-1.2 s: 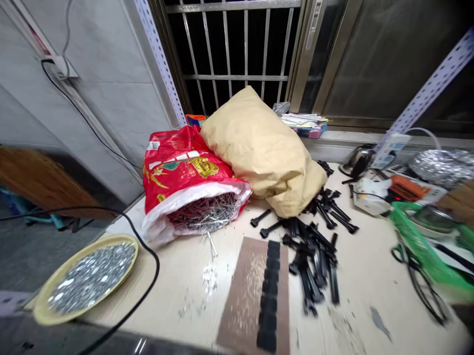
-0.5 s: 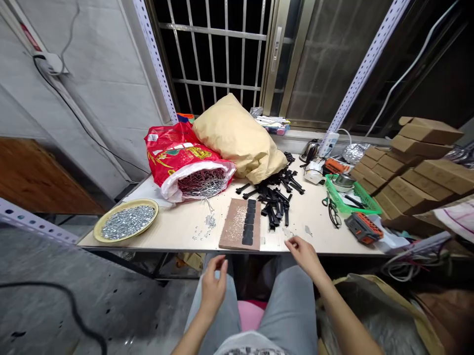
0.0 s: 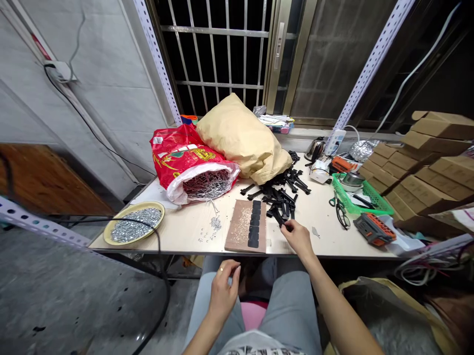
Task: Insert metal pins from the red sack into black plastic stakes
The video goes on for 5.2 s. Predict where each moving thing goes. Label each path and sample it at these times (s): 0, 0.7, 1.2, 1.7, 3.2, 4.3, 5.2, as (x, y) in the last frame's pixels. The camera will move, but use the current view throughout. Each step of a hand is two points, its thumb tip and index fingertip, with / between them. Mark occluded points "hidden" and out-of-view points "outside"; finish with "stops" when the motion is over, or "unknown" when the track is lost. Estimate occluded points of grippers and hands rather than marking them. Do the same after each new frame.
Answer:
bunch of black plastic stakes: hidden (244, 254) (254, 257) (235, 248) (232, 243) (234, 234) (185, 261)
left hand: (237, 271)/(241, 266) (245, 257)/(249, 247) (257, 264)/(258, 257) (245, 249)/(245, 244) (244, 250)/(239, 242) (248, 235)/(242, 226) (194, 257)/(186, 249)
right hand: (282, 228)/(282, 228) (284, 222)/(284, 218) (277, 233)/(276, 233) (283, 220)/(283, 219) (269, 205)/(270, 202) (235, 236)/(225, 225) (197, 215)/(198, 215)

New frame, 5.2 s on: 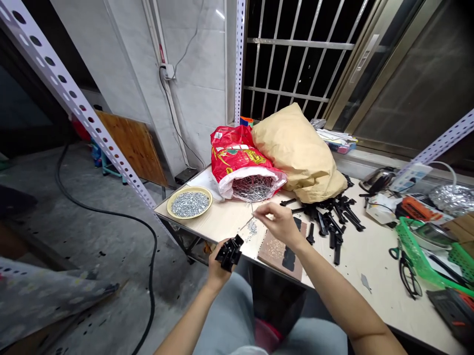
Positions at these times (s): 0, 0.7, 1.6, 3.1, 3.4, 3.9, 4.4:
bunch of black plastic stakes: (230, 252) (219, 259) (223, 256) (231, 248) (232, 249) (227, 249) (227, 252)
thin metal pin: (247, 223) (224, 244) hidden hidden hidden hidden hidden
left hand: (237, 252)/(232, 241) (224, 260)/(223, 248) (227, 260)/(224, 247) (232, 258)/(232, 242) (230, 260)/(232, 245) (232, 258)/(232, 246) (237, 256)/(232, 245)
right hand: (256, 214)/(256, 215) (228, 244)/(224, 251) (242, 220)/(244, 206) (252, 220)/(250, 214) (253, 234)/(250, 236) (256, 236)/(256, 239) (235, 253)/(234, 245)

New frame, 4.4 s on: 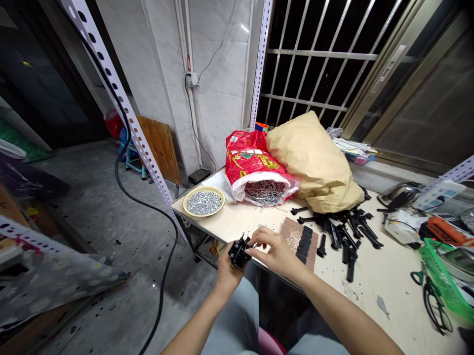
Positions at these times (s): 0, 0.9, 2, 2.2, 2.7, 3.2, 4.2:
bunch of black plastic stakes: (239, 252) (239, 255) (232, 248) (230, 248) (222, 245) (226, 243) (245, 244)
thin metal pin: hidden hidden hidden hidden (266, 216) (257, 219) (259, 248)
left hand: (248, 258)/(244, 246) (243, 262)/(242, 247) (239, 256)/(237, 244) (240, 252)/(236, 242) (233, 248)/(228, 242) (239, 246)/(234, 239) (249, 251)/(245, 243)
right hand: (249, 253)/(248, 246) (287, 212)/(285, 210) (259, 213)/(259, 212) (267, 209)/(263, 210) (275, 222)/(271, 222) (267, 220)/(269, 217) (266, 251)/(259, 255)

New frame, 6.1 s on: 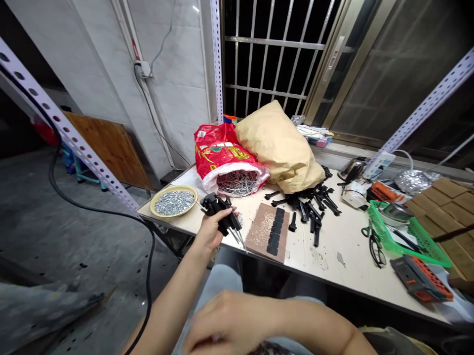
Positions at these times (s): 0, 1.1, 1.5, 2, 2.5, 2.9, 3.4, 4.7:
bunch of black plastic stakes: (221, 212) (249, 219) (254, 226) (258, 233) (247, 220) (273, 219) hidden (307, 224)
left hand: (233, 210)/(231, 206) (264, 226)/(259, 220) (266, 235)/(263, 226) (270, 243)/(269, 231) (259, 226)/(258, 218) (283, 217)/(281, 213) unknown
right hand: outside (279, 238)/(278, 236) (261, 231)/(255, 226) (253, 221)/(255, 223) (276, 214)/(272, 206) (285, 220)/(283, 220) (318, 256)/(310, 254) (283, 231)/(276, 226)

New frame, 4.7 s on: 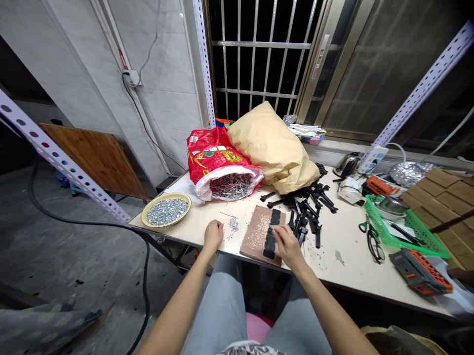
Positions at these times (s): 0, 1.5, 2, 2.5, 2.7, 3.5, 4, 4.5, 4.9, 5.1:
black plastic stake with pin: hidden (291, 260) (284, 250) (282, 241) (282, 232) (300, 279) (327, 270) hidden hidden hidden
black plastic stake with pin: hidden hidden hidden hidden hidden hidden hidden hidden (320, 241) (285, 230)
left hand: (224, 225)/(224, 227) (280, 251)/(279, 236) (271, 237)/(268, 221) (255, 231)/(253, 225) (256, 231)/(254, 227) (256, 231)/(256, 230) (238, 220)/(237, 218) (230, 217)/(231, 217) (232, 217)/(232, 219) (247, 216)/(244, 215)
right hand: (276, 233)/(269, 228) (285, 255)/(287, 262) (281, 246)/(281, 254) (279, 239)/(280, 242) (278, 241)/(279, 244) (302, 281)/(301, 288) (329, 281)/(321, 273) (299, 252)/(293, 253) (301, 239)/(291, 237) (279, 229)/(275, 229)

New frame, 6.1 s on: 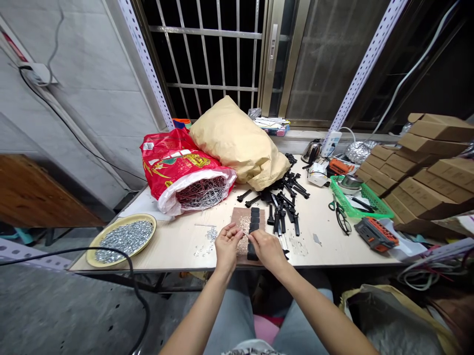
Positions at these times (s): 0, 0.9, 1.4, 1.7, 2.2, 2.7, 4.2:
black plastic stake with pin: (271, 246) (281, 235) (277, 235) (273, 244) (273, 234) (270, 252) hidden
left hand: (242, 231)/(234, 224) (241, 232)/(236, 226) (234, 231)/(232, 230) (250, 244)/(252, 247) (248, 240)/(247, 234) (224, 228)/(224, 226) (201, 247)/(203, 247)
right hand: (250, 236)/(252, 241) (259, 233)/(262, 236) (255, 243)/(259, 246) (252, 249)/(254, 252) (269, 243)/(263, 243) (271, 255)/(264, 257) (284, 233)/(277, 235)

